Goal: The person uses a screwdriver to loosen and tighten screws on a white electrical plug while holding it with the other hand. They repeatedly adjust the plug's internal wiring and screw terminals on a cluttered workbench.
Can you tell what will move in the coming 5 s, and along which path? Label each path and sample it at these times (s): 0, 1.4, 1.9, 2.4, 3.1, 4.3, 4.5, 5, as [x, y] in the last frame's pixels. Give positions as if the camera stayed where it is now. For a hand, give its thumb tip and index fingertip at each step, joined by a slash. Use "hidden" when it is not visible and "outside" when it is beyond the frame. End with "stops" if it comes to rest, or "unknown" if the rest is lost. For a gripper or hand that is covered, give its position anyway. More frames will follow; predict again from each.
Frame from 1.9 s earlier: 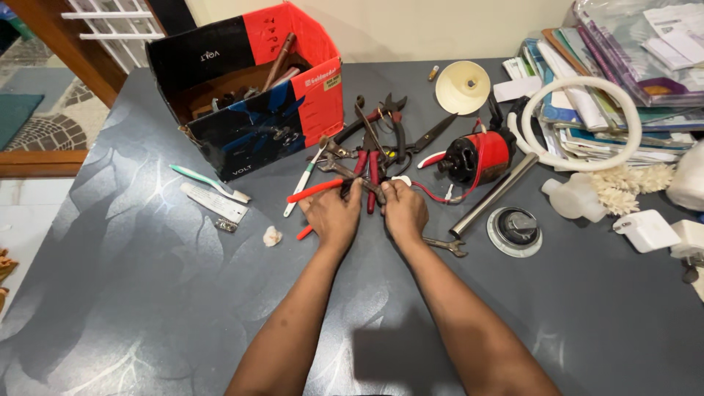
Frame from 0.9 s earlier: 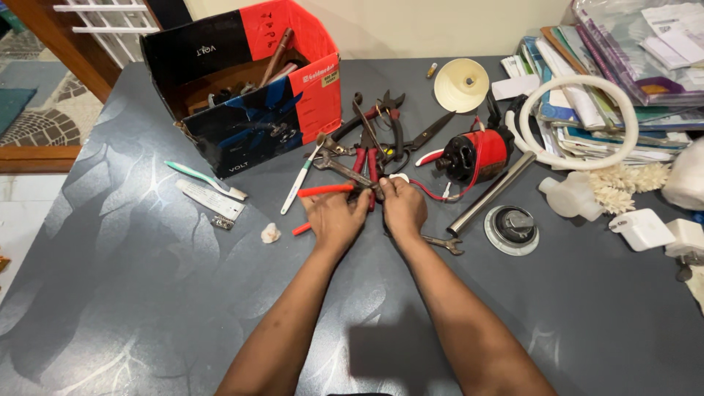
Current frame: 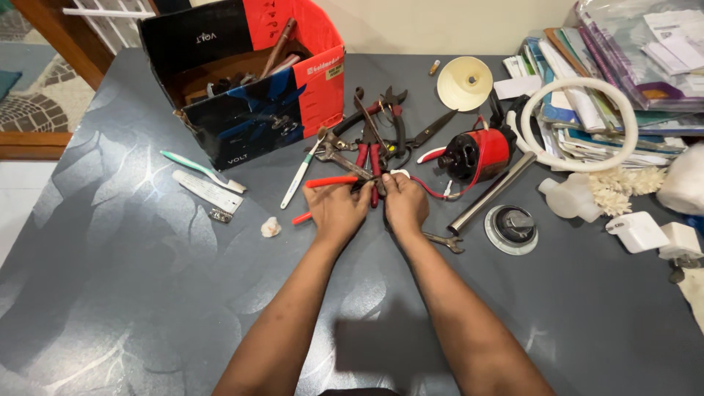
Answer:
orange-handled pliers: [340, 186] [321, 181] [334, 183] [321, 169] [302, 163] [305, 165] [322, 175] [312, 171]
left hand: [370, 187]/[356, 190] [353, 179]/[337, 189] [359, 181]/[339, 194] [351, 170]/[334, 179] [330, 161]/[318, 173] [335, 164]/[322, 173] [351, 173]/[333, 184] [342, 166]/[328, 180]

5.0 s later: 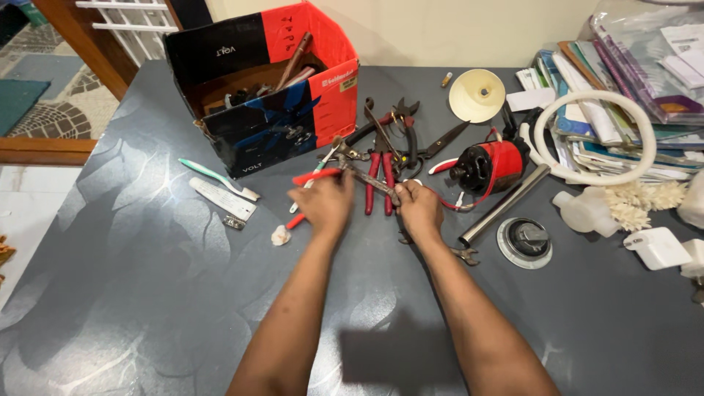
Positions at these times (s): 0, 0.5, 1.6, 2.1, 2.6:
orange-handled pliers: [326, 179] [342, 190] [356, 216] [354, 210] [335, 202]
left hand: [356, 175]/[341, 189] [366, 181]/[352, 185] [376, 197]/[372, 188] [377, 194]/[373, 190] [363, 185]/[356, 185]

